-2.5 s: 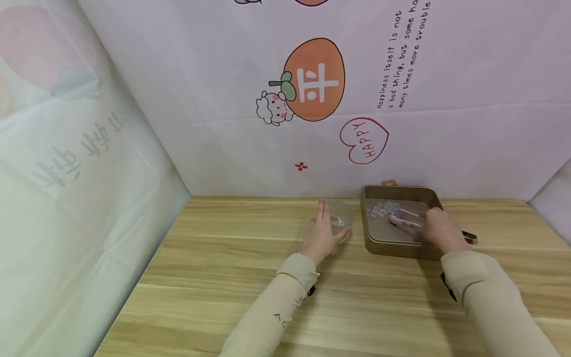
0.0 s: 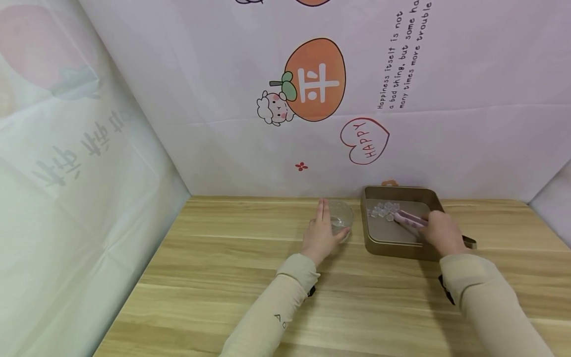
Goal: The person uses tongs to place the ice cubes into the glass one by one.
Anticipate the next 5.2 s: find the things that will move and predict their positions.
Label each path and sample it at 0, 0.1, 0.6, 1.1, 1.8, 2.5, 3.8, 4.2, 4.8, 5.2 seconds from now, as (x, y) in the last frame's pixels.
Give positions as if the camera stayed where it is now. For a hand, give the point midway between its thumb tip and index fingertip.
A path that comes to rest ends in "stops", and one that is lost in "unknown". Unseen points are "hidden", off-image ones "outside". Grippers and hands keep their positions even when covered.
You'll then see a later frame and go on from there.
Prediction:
pink-tipped tongs: (416, 223) (416, 223) (421, 213) (393, 203) (368, 213) (366, 215) (410, 220) stops
clear ice cube: (397, 215) (397, 215) (401, 206) (370, 197) (345, 209) (343, 217) hidden hidden hidden hidden
right hand: (427, 225) (428, 225) (430, 218) (404, 208) (378, 215) (377, 218) (420, 223) stops

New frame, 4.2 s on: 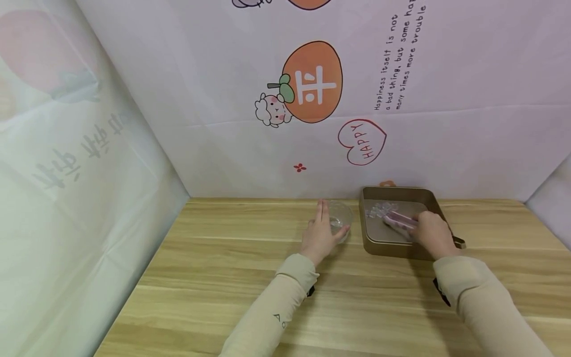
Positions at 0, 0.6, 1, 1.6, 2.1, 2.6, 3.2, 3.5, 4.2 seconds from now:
pink-tipped tongs: (406, 223) (404, 223) (408, 222) (398, 209) (370, 211) (364, 216) (366, 213) (381, 202) (400, 216)
clear ice cube: (388, 216) (387, 216) (388, 215) (375, 201) (346, 206) (341, 213) hidden hidden hidden
right hand: (418, 226) (415, 227) (418, 225) (406, 213) (381, 214) (374, 218) (375, 214) (390, 206) (411, 220)

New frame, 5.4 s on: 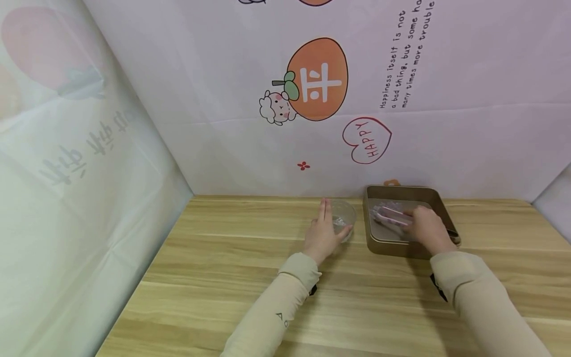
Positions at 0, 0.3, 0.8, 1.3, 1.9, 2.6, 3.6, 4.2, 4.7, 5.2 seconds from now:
pink-tipped tongs: (399, 218) (398, 218) (400, 220) (408, 218) (398, 203) (368, 211) (373, 209) (395, 204) (395, 216) (394, 218)
clear ice cube: (378, 212) (378, 212) (381, 214) (388, 211) (374, 196) (344, 206) hidden hidden hidden hidden
right hand: (410, 221) (409, 222) (410, 223) (418, 220) (409, 207) (381, 213) (383, 212) (406, 208) (405, 220) (403, 221)

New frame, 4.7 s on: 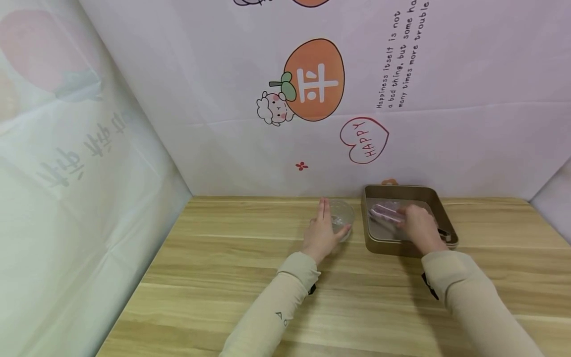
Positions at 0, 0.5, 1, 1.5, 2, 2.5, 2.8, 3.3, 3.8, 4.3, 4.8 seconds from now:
pink-tipped tongs: (393, 215) (392, 217) (394, 217) (406, 209) (398, 201) (375, 203) (365, 212) (363, 217) (363, 217) (369, 207) (398, 200)
clear ice cube: (375, 209) (375, 211) (376, 211) (385, 202) (373, 193) (350, 197) (341, 207) hidden hidden hidden hidden
right hand: (403, 219) (401, 221) (403, 219) (416, 213) (408, 204) (387, 208) (377, 214) (372, 221) (373, 220) (380, 210) (409, 204)

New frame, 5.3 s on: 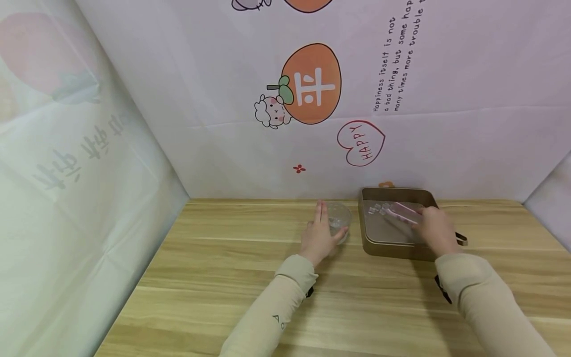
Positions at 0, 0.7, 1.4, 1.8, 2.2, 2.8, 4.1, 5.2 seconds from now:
pink-tipped tongs: (408, 215) (404, 220) (398, 221) (402, 220) (408, 212) (384, 202) (362, 217) (378, 204)
clear ice cube: hidden (386, 213) (380, 215) (383, 214) (386, 205) (360, 195) (339, 214) hidden
right hand: (420, 219) (416, 223) (409, 223) (412, 222) (417, 216) (395, 206) (371, 220) (389, 206)

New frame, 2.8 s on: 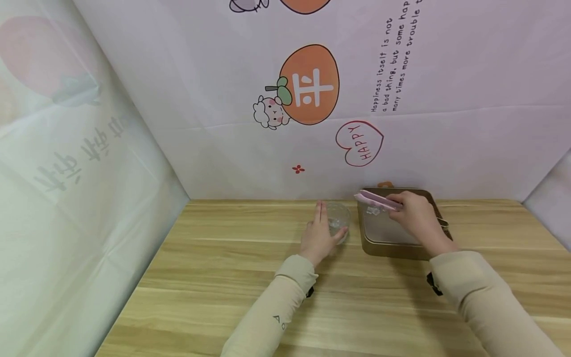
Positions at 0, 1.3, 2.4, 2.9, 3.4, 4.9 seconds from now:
pink-tipped tongs: (383, 202) (361, 217) (377, 204) (407, 206) (409, 216) (398, 217)
clear ice cube: (359, 195) (338, 214) hidden hidden hidden hidden
right hand: (393, 206) (370, 220) (387, 206) (415, 210) (419, 218) (408, 218)

